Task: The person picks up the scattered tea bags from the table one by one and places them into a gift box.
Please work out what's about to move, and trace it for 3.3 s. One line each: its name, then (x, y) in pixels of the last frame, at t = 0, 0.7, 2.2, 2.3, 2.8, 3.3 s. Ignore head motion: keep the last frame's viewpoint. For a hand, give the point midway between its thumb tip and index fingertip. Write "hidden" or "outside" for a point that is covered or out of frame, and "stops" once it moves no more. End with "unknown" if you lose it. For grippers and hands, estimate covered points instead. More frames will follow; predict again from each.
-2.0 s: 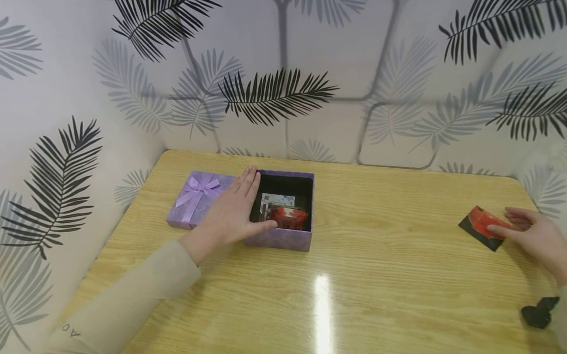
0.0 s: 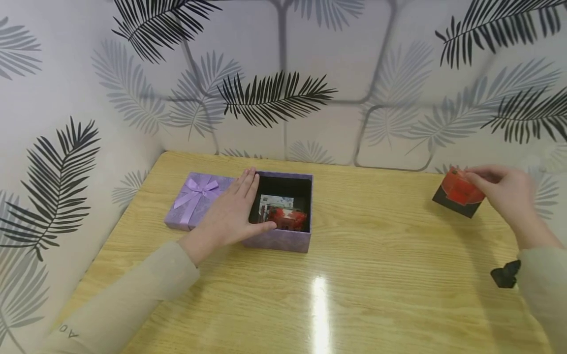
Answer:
red and black tea bag: (459, 193) (407, 170) (292, 186) (290, 190) (282, 207) (281, 216)
right hand: (453, 173) (402, 153) (293, 168) (290, 171) (282, 190) (282, 201)

